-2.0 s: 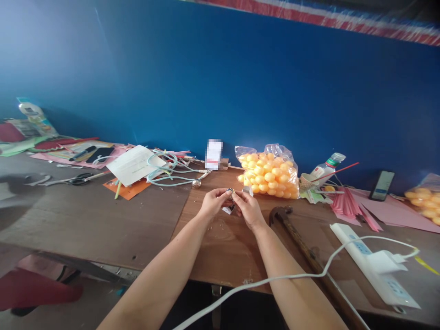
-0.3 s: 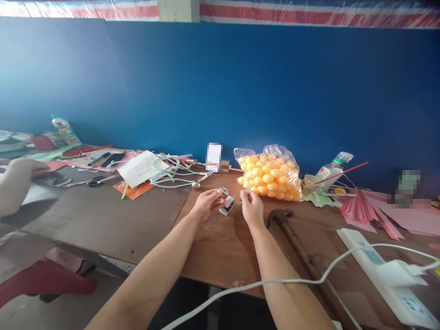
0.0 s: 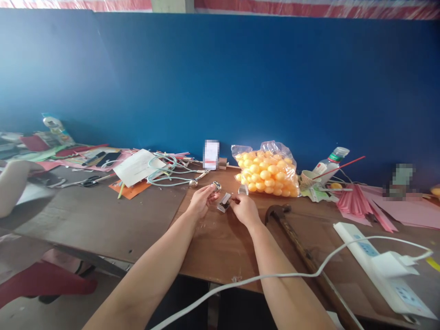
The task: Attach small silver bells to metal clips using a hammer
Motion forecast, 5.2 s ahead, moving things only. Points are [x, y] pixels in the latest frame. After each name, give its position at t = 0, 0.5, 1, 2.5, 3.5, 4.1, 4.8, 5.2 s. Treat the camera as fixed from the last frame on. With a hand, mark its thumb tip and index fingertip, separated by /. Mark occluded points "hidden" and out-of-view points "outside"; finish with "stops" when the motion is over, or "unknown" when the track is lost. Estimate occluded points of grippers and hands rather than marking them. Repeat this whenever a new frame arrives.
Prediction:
small silver bell: [217, 186] [220, 188] [215, 184] [225, 189] stops
left hand: [216, 185]/[217, 186] [218, 186]/[219, 188] [213, 183]/[213, 185] [225, 192]/[229, 188] stops
right hand: [230, 200]/[229, 201] [225, 204]/[224, 205] [228, 201]/[227, 204] [233, 190]/[232, 189] [235, 189]/[234, 188] [235, 189]/[235, 188] [232, 189]/[232, 189] [231, 191]/[229, 191]

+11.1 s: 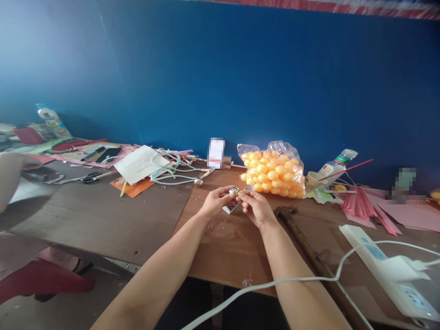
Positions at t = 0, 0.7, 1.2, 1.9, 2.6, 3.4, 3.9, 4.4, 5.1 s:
small silver bell: [234, 192] [234, 192] [233, 191] [234, 192] [233, 192] [235, 191] [224, 187] stops
left hand: [236, 193]/[235, 187] [236, 193]/[235, 187] [236, 193]/[234, 187] [236, 194]/[234, 187] [235, 192]/[238, 189] [232, 189]/[237, 189] [228, 185]/[228, 186] [222, 180]/[225, 186] [221, 178]/[226, 186]
right hand: [240, 193]/[240, 194] [240, 193]/[240, 195] [239, 194]/[240, 195] [238, 193]/[240, 196] [239, 190]/[241, 193] [243, 188]/[240, 193] [241, 194]/[241, 197] [230, 204]/[229, 204] [227, 205]/[227, 203]

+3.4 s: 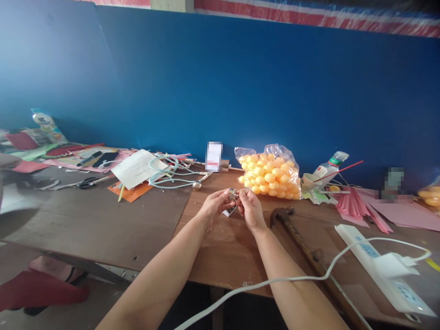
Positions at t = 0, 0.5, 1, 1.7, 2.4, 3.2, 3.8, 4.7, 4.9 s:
small silver bell: [234, 193] [223, 190] [224, 189] [224, 190] [224, 191] stops
left hand: [231, 191]/[236, 192] [227, 188]/[226, 189] [220, 183]/[224, 189] [219, 181]/[224, 189] [219, 182]/[224, 188] [220, 183]/[225, 190] stops
right hand: [241, 191]/[239, 196] [239, 196]/[239, 199] [229, 207]/[228, 206] [226, 208]/[226, 206] [231, 202]/[232, 204] [234, 198]/[236, 199] [238, 196]/[239, 195] [235, 199]/[237, 196] [233, 201]/[235, 198]

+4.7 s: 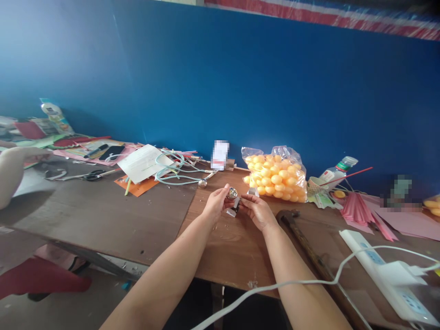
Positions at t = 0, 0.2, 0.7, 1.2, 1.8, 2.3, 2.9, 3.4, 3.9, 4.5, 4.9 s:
left hand: [230, 184]/[233, 190] [230, 184]/[233, 189] [230, 184]/[233, 190] [230, 184]/[233, 190] [242, 198]/[238, 189] [244, 202]/[239, 190] [241, 202]/[238, 191] stops

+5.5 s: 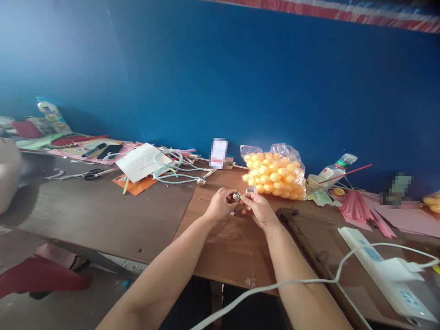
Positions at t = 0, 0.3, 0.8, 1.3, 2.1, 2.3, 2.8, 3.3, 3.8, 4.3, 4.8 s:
small silver bell: [236, 196] [238, 197] [238, 190] [236, 191] [237, 191] [235, 192] [235, 192] [228, 188] [219, 192] stops
left hand: [239, 203]/[238, 194] [239, 204]/[239, 192] [241, 195]/[242, 186] [236, 190]/[239, 188] [234, 190]/[239, 190] [238, 194]/[241, 191] [239, 194]/[240, 190] [221, 182]/[230, 186] [219, 180]/[222, 188] [216, 181]/[225, 184] [209, 178]/[222, 183]
right hand: [241, 196]/[243, 198] [241, 196]/[245, 199] [249, 190]/[245, 189] [239, 196]/[239, 188] [245, 190]/[237, 191] [241, 192]/[237, 191] [241, 192]/[237, 192] [251, 188]/[244, 188] [254, 188]/[245, 191] stops

